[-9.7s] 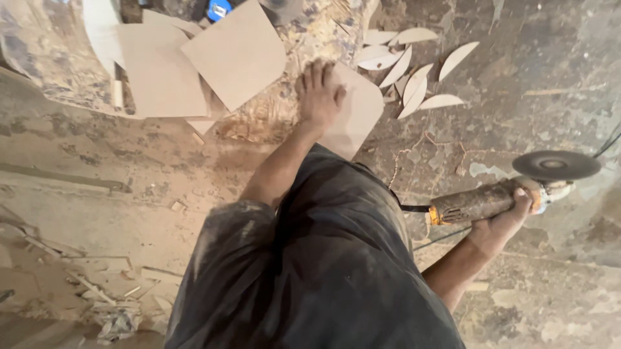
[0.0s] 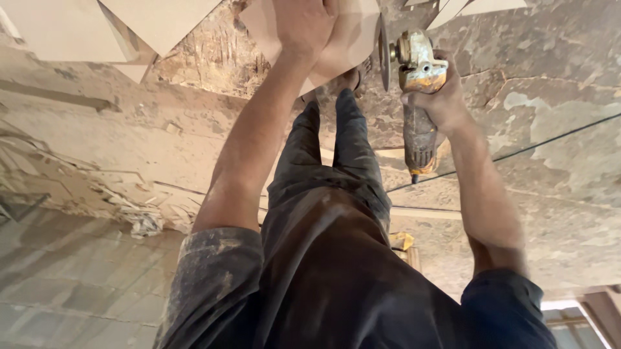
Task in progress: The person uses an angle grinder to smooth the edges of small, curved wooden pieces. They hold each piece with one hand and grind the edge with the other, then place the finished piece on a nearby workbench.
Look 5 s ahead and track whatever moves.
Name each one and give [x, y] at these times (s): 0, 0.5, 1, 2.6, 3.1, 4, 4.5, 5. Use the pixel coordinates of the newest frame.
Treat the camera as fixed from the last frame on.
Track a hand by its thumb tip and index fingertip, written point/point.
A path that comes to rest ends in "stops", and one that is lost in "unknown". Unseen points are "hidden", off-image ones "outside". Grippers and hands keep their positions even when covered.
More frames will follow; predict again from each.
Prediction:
orange and grey angle grinder: [422, 97] [366, 128] [360, 122] [434, 78] [395, 110] [334, 132] [330, 151] [478, 119]
beige wooden piece with curved edge: hidden hidden [318, 40] hidden hidden [314, 45] [302, 27] [287, 55]
right hand: [404, 97]/[426, 55] [356, 126]/[373, 102] [355, 113]/[382, 89] [414, 79]/[432, 32] [382, 109]/[409, 71] [334, 121]/[356, 104] [332, 135]/[340, 120] [485, 90]/[493, 73]

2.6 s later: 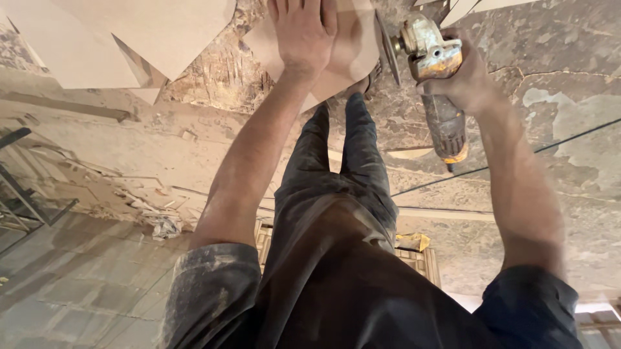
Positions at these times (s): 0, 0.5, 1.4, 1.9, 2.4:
orange and grey angle grinder: [439, 87] [401, 119] [340, 142] [337, 161] [480, 133]
beige wooden piece with curved edge: hidden hidden [314, 66] [301, 51] [286, 82]
right hand: [419, 89]/[436, 41] [387, 119]/[414, 79] [340, 131]/[361, 114] [338, 146]/[346, 131] [487, 104]/[494, 87]

